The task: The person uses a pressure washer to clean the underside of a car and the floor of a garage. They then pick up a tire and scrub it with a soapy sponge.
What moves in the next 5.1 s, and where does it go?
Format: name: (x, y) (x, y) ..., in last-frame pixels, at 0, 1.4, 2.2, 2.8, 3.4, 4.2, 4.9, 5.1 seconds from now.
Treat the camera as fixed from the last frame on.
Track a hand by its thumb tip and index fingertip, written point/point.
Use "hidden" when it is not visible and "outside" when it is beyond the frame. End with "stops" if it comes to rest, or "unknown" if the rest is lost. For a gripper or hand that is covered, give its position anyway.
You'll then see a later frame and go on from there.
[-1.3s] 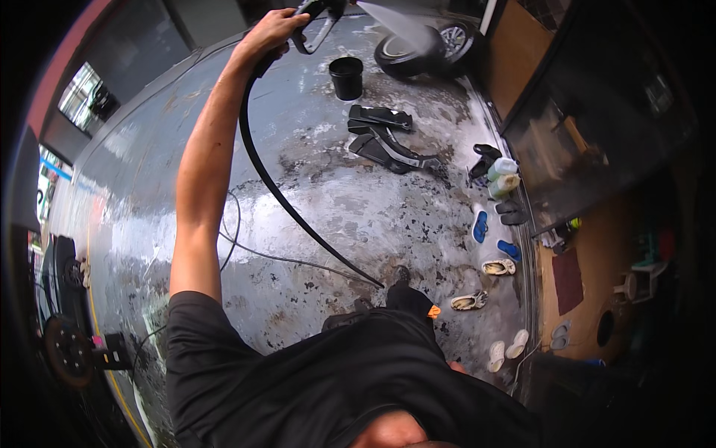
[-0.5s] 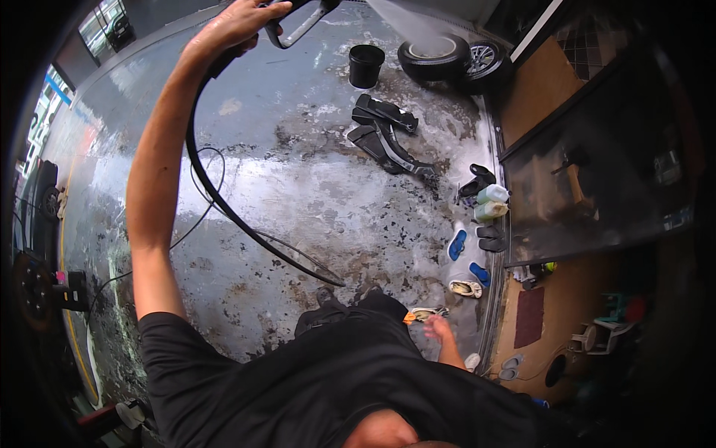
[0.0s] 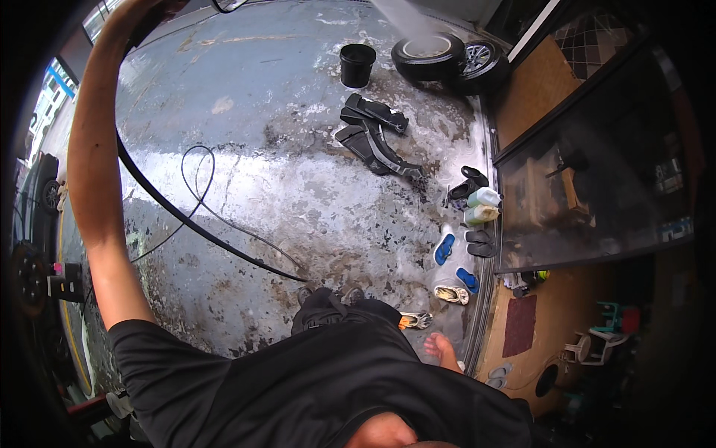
black pressure washer spray gun: (224, 4) (291, 77) (285, 269) (336, 268) (323, 309) (259, 289) (282, 231) (278, 246)
long black pressure hose: (185, 220) (229, 208) (283, 236) (298, 255) (307, 270) (299, 344) (332, 338) (329, 330)
black plastic bucket: (357, 65) (357, 65) (357, 65) (354, 66) (285, 126) (266, 243) stops
left hand: outside (278, 86)/(277, 87) (294, 262)/(287, 282) (345, 257)/(345, 274) (336, 306)/(336, 316) (271, 298)/(265, 305) (295, 278)/(298, 280) (288, 272)/(290, 273)
right hand: (432, 335)/(430, 333) (399, 228)/(400, 226) (344, 87)/(347, 75) (356, 58)/(359, 55) (296, 129)/(295, 127) (273, 282)/(276, 284) (273, 231)/(276, 235) (275, 240)/(275, 241)

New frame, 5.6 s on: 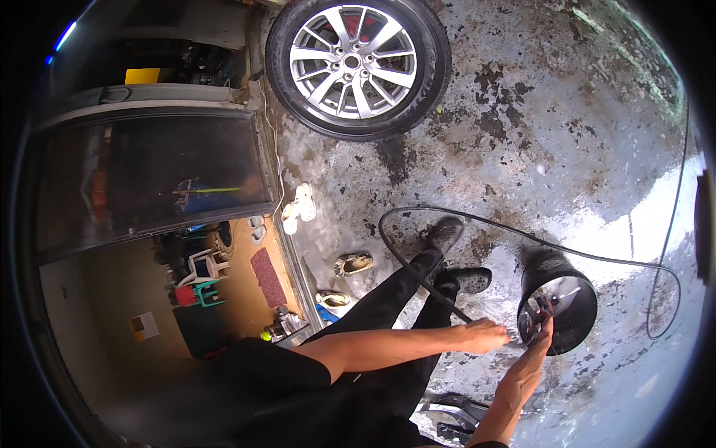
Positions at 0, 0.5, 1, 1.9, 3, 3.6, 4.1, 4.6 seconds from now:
black pressure washer spray gun: (538, 314) (537, 326) (541, 328) (546, 304) (549, 314) (541, 319) (552, 303) (537, 326)
long black pressure hose: (431, 290) (428, 305) (424, 305) (465, 344) (466, 311) (469, 297) (455, 288) (462, 288)
left hand: (494, 342)/(504, 337) (480, 341)/(502, 332) (462, 334)/(473, 324) (453, 344)/(456, 335) (440, 312)/(446, 303) (436, 297)/(443, 286) (439, 282)/(449, 271) (438, 274)/(446, 267)
right hand: (548, 339)/(550, 319) (546, 347)/(555, 324) (545, 358)/(543, 347) (545, 304)/(539, 305) (543, 309)/(543, 319) (535, 309)/(536, 320) (541, 300)/(542, 307) (536, 320)/(534, 331)

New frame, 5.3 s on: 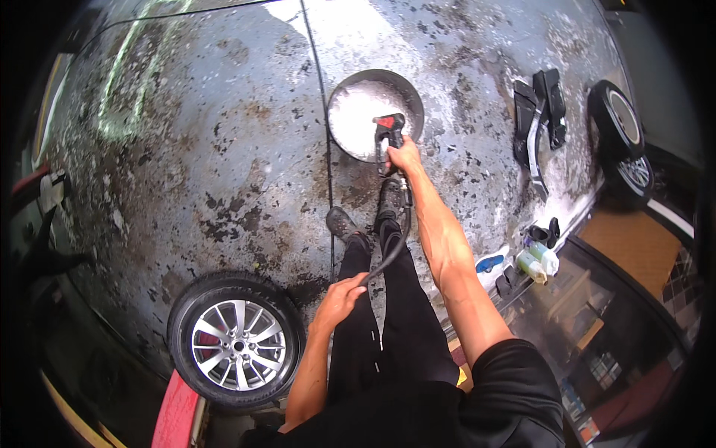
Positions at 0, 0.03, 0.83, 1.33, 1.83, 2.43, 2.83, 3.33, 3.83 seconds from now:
black pressure washer spray gun: (389, 134) (392, 135) (411, 133) (408, 141) (419, 148) (423, 168) (423, 166) hidden hidden
long black pressure hose: (387, 261) (389, 263) (377, 261) (387, 273) (389, 271) (414, 296) (394, 315) (420, 447) outside
left hand: (363, 287)/(364, 273) (362, 288)/(363, 274) (359, 293)/(359, 278) (365, 300)/(368, 284) (367, 307)/(366, 293) (386, 326)/(383, 311) (379, 349)/(372, 336) outside outside
right hand: (390, 150)/(398, 140) (395, 150)/(405, 140) (402, 151)/(416, 141) (402, 157)/(410, 148) (410, 156)/(411, 159) (419, 171)/(419, 173) (414, 167)/(416, 160) unknown

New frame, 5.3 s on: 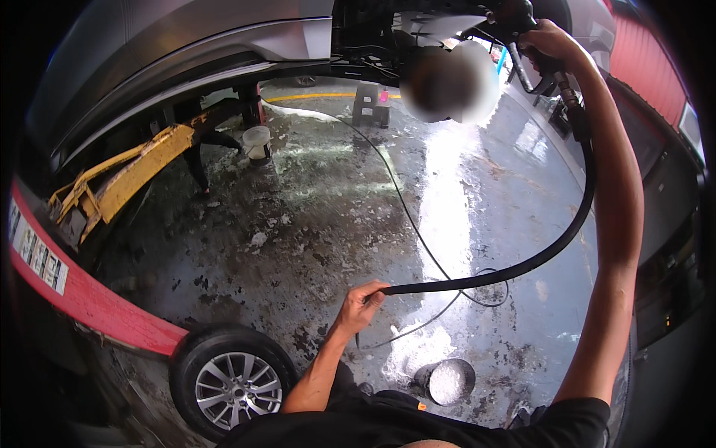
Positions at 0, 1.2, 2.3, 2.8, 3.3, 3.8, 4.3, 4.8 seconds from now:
black pressure washer spray gun: (526, 39) (461, 84) (543, 128) (501, 166) (407, 217) (358, 237) (360, 220) (338, 223)
long black pressure hose: (492, 278) (322, 197) (464, 320) (417, 351) (351, 372) (283, 345) (295, 297) (304, 293)
left hand: (386, 296)/(390, 291) (223, 183)/(225, 186) (379, 289)/(376, 281) (339, 299)/(337, 296) (271, 328)/(272, 326) (210, 317)/(214, 314) (236, 273)/(240, 267) (258, 274)/(256, 266)
right hand: (519, 40)/(525, 44) (453, 81)/(457, 85) (541, 145)/(545, 130) (490, 191)/(506, 160) (393, 235)/(404, 224) (354, 242)/(355, 247) (354, 224)/(358, 220) (334, 229)/(340, 225)

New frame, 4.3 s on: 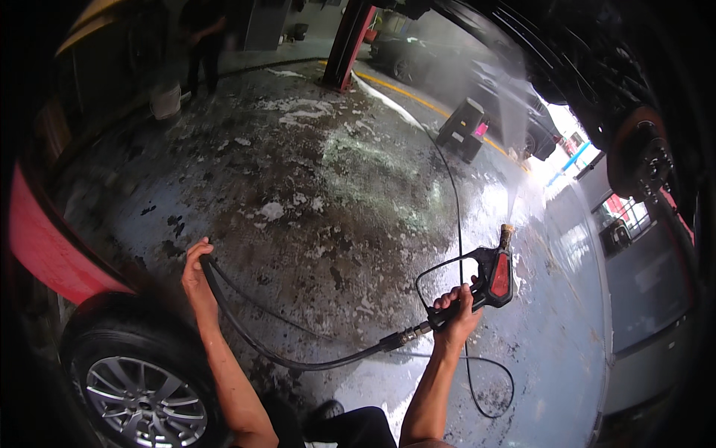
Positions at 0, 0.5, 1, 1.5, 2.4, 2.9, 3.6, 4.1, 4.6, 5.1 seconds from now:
black pressure washer spray gun: (479, 282) (429, 262) (381, 240) (438, 220) (461, 248) (440, 250) (319, 193) (265, 171) (205, 157) (191, 151)
long black pressure hose: (289, 363) (303, 330) (308, 315) (323, 289) (330, 298) (320, 307) (250, 303) (230, 293) (231, 269) (223, 266)
left hand: (195, 259)/(210, 249) (244, 266)/(249, 251) (262, 261)/(259, 255) (270, 261)/(268, 257) (289, 268)/(290, 265) (298, 278)/(299, 270) (320, 251)/(307, 223) (281, 223)/(273, 207) (219, 180)/(228, 189) (206, 174)/(215, 183)
right hand: (468, 286)/(471, 278) (415, 269)/(427, 267) (355, 253)/(384, 249) (411, 218)/(435, 222) (454, 239)/(464, 244) (428, 245)/(439, 245) (294, 212)/(326, 201) (243, 202)/(275, 177) (294, 316)/(310, 283) (265, 290)/(272, 261)

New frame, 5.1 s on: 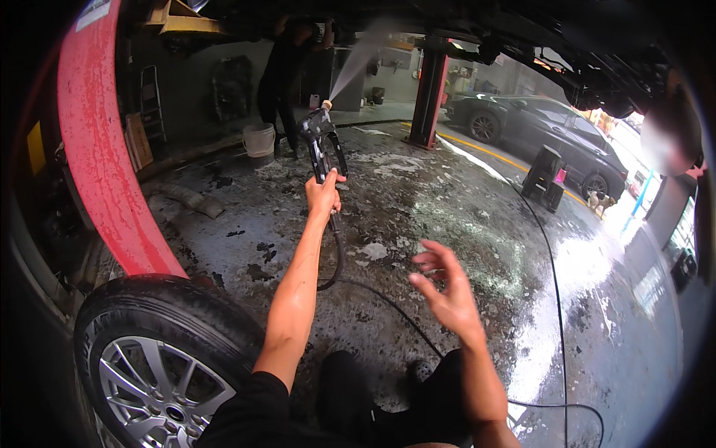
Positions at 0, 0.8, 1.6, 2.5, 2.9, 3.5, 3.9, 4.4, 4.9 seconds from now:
black pressure washer spray gun: (322, 142) (340, 133) (371, 134) (395, 142) (411, 149) (407, 152) (377, 142) (336, 139) (348, 139)
long black pressure hose: (337, 274) (353, 246) (381, 240) (389, 246) (402, 250) (391, 250) (368, 249) (350, 250) (357, 249)
left hand: (336, 168)/(343, 181) (350, 154)/(355, 165) (378, 153)/(384, 163) (399, 167)/(405, 182) (412, 176)/(419, 191) (411, 185)/(411, 198) (384, 175)/(386, 188) (348, 166)/(353, 178) (359, 162)/(362, 174)
right hand: (412, 279)/(425, 244) (421, 299)/(425, 276) (423, 305)/(423, 288) (421, 309)/(419, 293) (421, 310)/(420, 294) (419, 311)/(417, 296) stops

